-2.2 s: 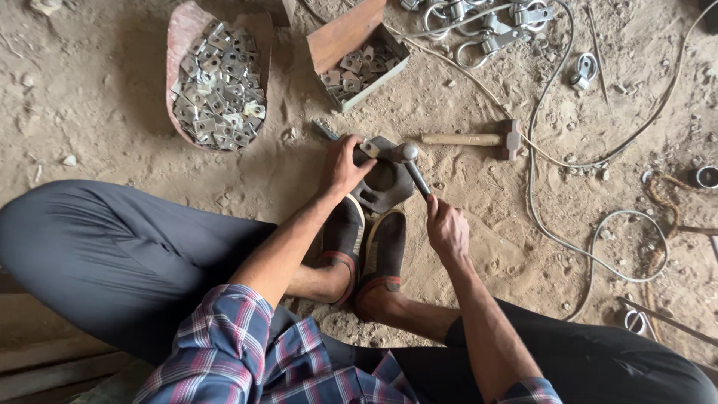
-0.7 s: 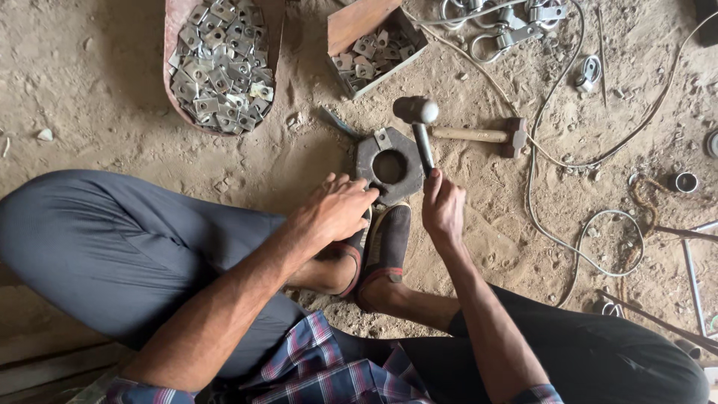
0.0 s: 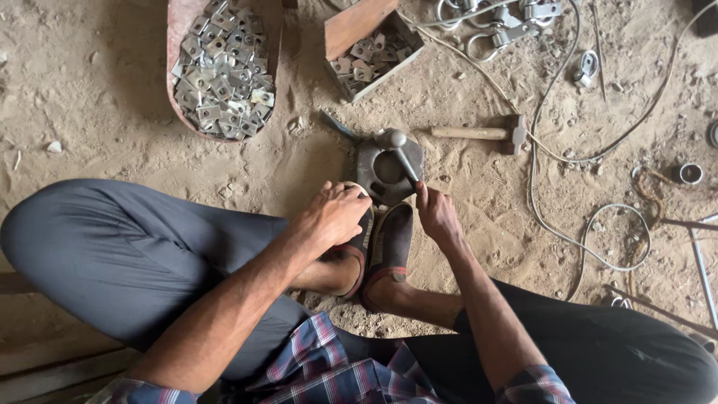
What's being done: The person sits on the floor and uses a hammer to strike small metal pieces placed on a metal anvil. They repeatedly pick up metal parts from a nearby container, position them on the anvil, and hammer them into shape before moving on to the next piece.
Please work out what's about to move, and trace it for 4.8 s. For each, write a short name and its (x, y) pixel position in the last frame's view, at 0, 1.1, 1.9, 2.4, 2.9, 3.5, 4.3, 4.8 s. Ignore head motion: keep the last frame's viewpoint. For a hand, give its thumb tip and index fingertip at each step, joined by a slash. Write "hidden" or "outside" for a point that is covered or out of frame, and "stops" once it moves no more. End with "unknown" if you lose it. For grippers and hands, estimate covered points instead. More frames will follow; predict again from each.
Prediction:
left hand: (359, 230)/(364, 202) (366, 233)/(375, 202) stops

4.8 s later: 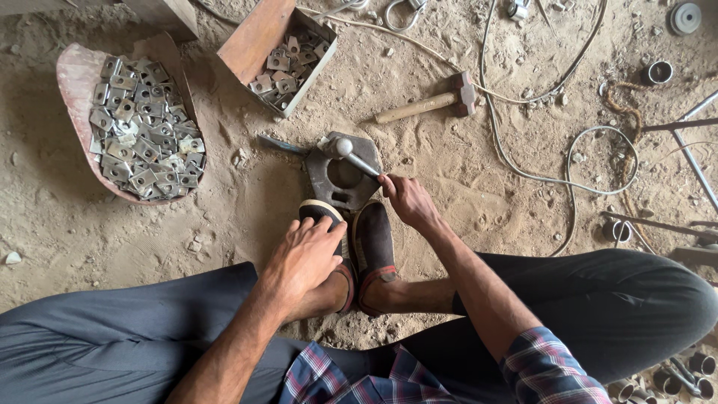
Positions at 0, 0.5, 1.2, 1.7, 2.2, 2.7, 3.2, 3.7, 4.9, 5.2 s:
ball-peen hammer with metal handle: (359, 162) (360, 162) (360, 161) (359, 162) (360, 170) (359, 169) (341, 197) stops
left hand: (339, 260)/(340, 223) (339, 260)/(340, 225) (339, 259)/(340, 224) (339, 260)/(340, 224) (338, 259)/(339, 223) (337, 262)/(338, 226) (335, 259)/(336, 224) (337, 258)/(333, 230) outside outside
right hand: (382, 176)/(384, 189) (382, 176)/(384, 188) (383, 177)/(383, 187) (382, 177)/(382, 187) (367, 196)/(390, 186) (371, 198)/(390, 180) (343, 203)/(357, 155) (340, 219)/(344, 166) (329, 185)/(333, 141) (327, 189)/(333, 143)

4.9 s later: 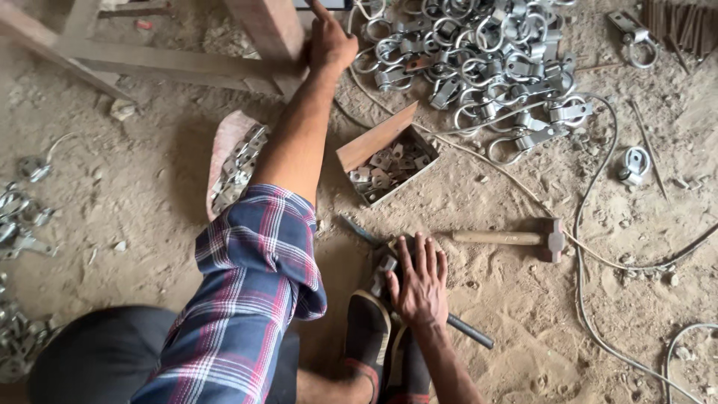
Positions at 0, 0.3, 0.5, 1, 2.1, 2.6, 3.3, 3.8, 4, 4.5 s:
left hand: (351, 37)/outside (343, 33)/(303, 3) (337, 33)/(291, 3) (340, 27)/outside (341, 23)/outside (384, 89)/(366, 60) (350, 311)/(351, 275) outside outside outside
right hand: (388, 271)/(404, 236) (386, 273)/(403, 237) (386, 275)/(402, 236) (384, 272)/(403, 235) (387, 272)/(405, 235) (389, 269)/(405, 235) (419, 286)/(420, 262) (400, 313)/(421, 269) stops

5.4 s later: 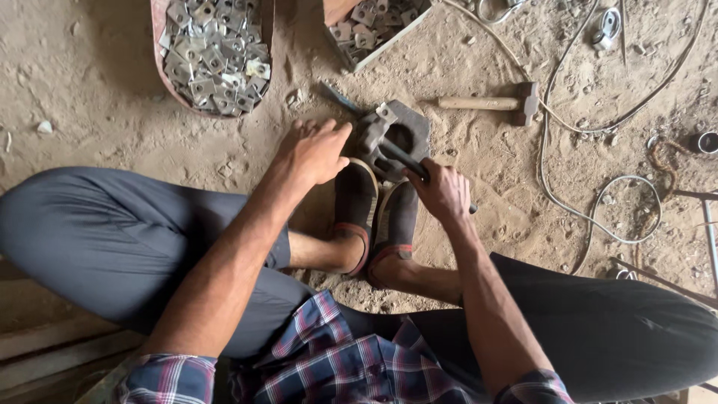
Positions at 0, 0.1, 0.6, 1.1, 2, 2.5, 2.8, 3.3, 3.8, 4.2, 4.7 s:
ball-peen hammer with metal handle: (399, 155) (397, 149) (403, 136) (412, 128) (404, 129) (412, 120) (403, 132) (402, 135) (404, 126) (402, 129) (414, 118)
left hand: (343, 163)/(343, 123) (346, 163)/(343, 123) (348, 161)/(348, 127) (348, 177)/(345, 150) (352, 176)/(351, 146) (352, 176)/(351, 146) (349, 177)/(347, 149) (350, 176)/(349, 149) (354, 175)/(353, 146) (354, 175)/(353, 148) (356, 175)/(358, 143)
right hand: (406, 171)/(420, 177) (406, 170)/(419, 180) (410, 156)/(417, 165) (426, 151)/(422, 166) (416, 151)/(418, 175) (427, 143)/(424, 169) (416, 151)/(418, 171) (411, 153)/(420, 173) (413, 149)/(419, 169) (412, 150)/(420, 170) (428, 143)/(423, 168)

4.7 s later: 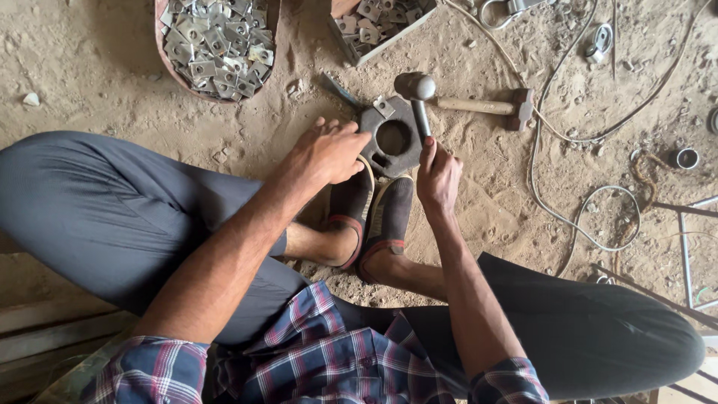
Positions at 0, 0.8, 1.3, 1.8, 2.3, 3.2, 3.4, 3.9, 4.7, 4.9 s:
ball-peen hammer with metal handle: (421, 114) (418, 120) (406, 125) (403, 126) (414, 125) (425, 121) (424, 123) (422, 123) (422, 132) (426, 131)
small metal plate with hole: (384, 108) (384, 108) (381, 103) (378, 99) (376, 95) (386, 103) (385, 105) (392, 115) (402, 131) (405, 135)
left hand: (359, 169)/(362, 137) (357, 168)/(356, 139) (357, 172)/(358, 140) (369, 116)/(366, 80) (370, 100)/(368, 86) (382, 111)/(379, 96) (377, 111)/(379, 95) (397, 145)/(383, 138) (401, 169)/(378, 155) (395, 145)/(388, 144)
right hand: (431, 140)/(425, 166) (432, 143)/(427, 174) (415, 146)/(417, 171) (412, 146)/(417, 171) (430, 146)/(432, 178) (439, 143)/(427, 171) (436, 143)/(426, 172) (434, 146)/(423, 174) (434, 151)/(424, 182) (437, 150)/(424, 183)

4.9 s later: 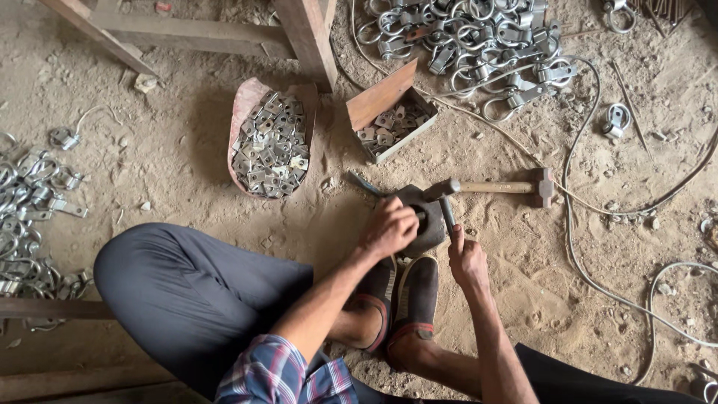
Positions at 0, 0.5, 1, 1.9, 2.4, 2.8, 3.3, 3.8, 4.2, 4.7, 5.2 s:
ball-peen hammer with metal handle: (447, 210) (449, 207) (446, 203) (436, 208) (439, 216) (433, 213) (434, 209) (430, 186) (412, 202) (427, 209) (431, 206)
small metal plate with hole: hidden hidden hidden hidden hidden (375, 192) (388, 200) (393, 197) stops
left hand: (417, 225)/(412, 224) (384, 230)/(372, 215) (271, 320)/(266, 268) (279, 155)/(272, 155) (262, 173)/(267, 174) (379, 193)/(376, 180) (395, 211)/(379, 188) (396, 220)/(357, 183) (397, 220)/(359, 182) (393, 201)/(384, 192) (396, 199)/(386, 183)
right hand: (458, 226)/(452, 258) (462, 221)/(453, 251) (455, 215)/(449, 244) (445, 235)/(444, 219) (450, 233)/(449, 256) (445, 242)/(447, 225) (444, 228)/(447, 242) (439, 213)/(436, 229) (420, 222)/(428, 240) (438, 225)/(440, 250) (440, 225)/(440, 250)

